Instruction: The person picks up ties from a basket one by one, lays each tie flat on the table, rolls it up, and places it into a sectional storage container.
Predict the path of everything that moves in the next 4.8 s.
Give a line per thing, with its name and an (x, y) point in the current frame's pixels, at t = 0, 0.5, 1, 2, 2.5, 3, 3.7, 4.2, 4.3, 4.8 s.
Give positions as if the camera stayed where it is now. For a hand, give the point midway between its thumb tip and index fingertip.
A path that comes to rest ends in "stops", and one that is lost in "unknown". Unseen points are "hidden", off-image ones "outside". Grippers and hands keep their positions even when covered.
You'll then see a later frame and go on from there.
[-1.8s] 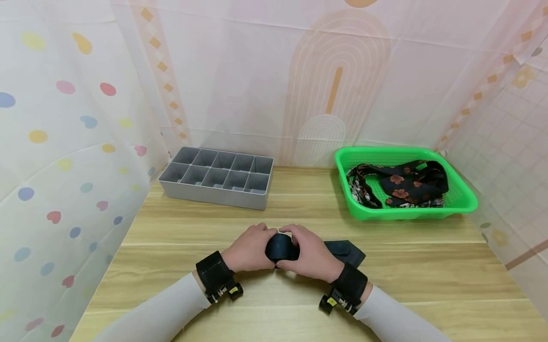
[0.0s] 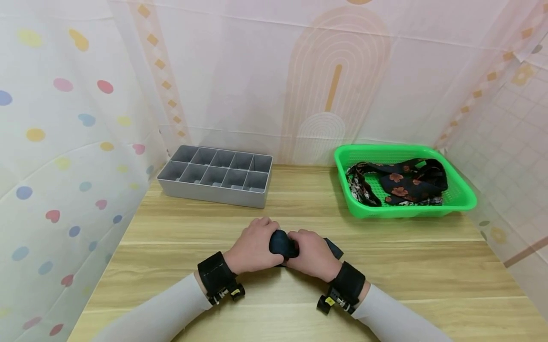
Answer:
left hand: (268, 245) (265, 243) (264, 249) (264, 251) (257, 243) (267, 247) stops
right hand: (272, 253) (273, 254) (273, 253) (270, 244) (273, 244) (272, 253) (272, 252) (275, 250) (274, 249) (268, 242)

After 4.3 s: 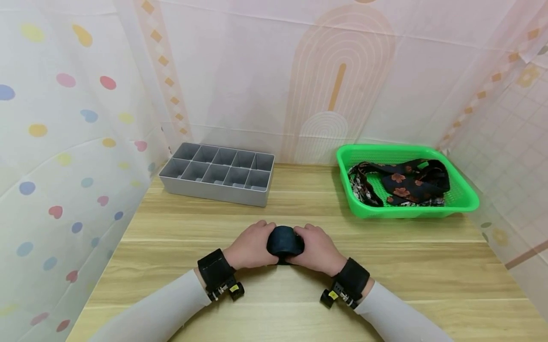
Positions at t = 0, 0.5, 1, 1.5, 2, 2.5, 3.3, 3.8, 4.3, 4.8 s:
left hand: (265, 247) (268, 249) (264, 246) (268, 245) (275, 244) (268, 248) (265, 248) (264, 247) (267, 243) (270, 225)

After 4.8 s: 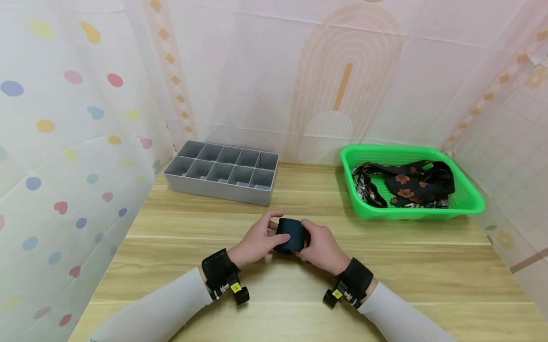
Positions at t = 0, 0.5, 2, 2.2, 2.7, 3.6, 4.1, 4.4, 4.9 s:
dark blue tie: (290, 235) (286, 233) (287, 225) (279, 194) (265, 158) (264, 170) (266, 172) (267, 174) (262, 179)
left hand: (273, 224) (270, 224) (275, 218) (262, 187) (248, 154) (245, 170) (249, 172) (251, 177) (247, 167)
right hand: (281, 241) (275, 234) (284, 229) (281, 216) (253, 195) (254, 196) (255, 196) (256, 197) (259, 193)

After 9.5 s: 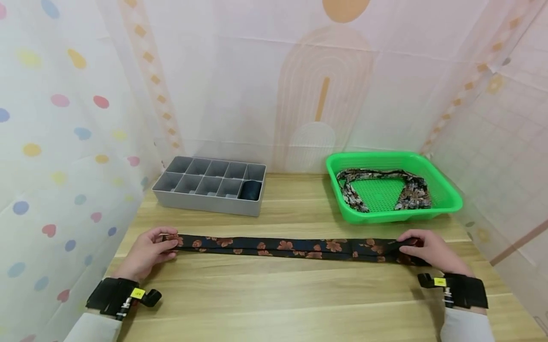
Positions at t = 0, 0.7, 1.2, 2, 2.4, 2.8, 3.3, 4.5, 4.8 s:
black tie with orange flowers: (295, 248) (298, 249) (305, 250) (300, 252) (306, 250) (309, 251) (312, 251) (320, 250) (321, 250)
left hand: (169, 235) (174, 238) (175, 242) (176, 242) (177, 242) (176, 242) (175, 232) (202, 251) (202, 251)
right hand: (383, 241) (401, 242) (412, 242) (284, 233) (201, 241) (199, 248) (201, 248) (220, 245) (218, 246)

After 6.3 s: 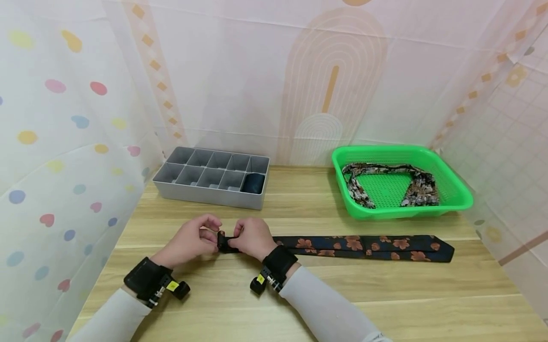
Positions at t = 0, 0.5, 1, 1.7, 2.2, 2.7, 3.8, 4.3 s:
black tie with orange flowers: (330, 246) (333, 246) (337, 247) (338, 247) (341, 247) (346, 247) stops
left hand: (208, 237) (218, 241) (224, 243) (224, 244) (229, 245) (243, 245) (239, 247) (241, 242)
right hand: (221, 240) (227, 236) (232, 240) (234, 240) (238, 240) (252, 240) stops

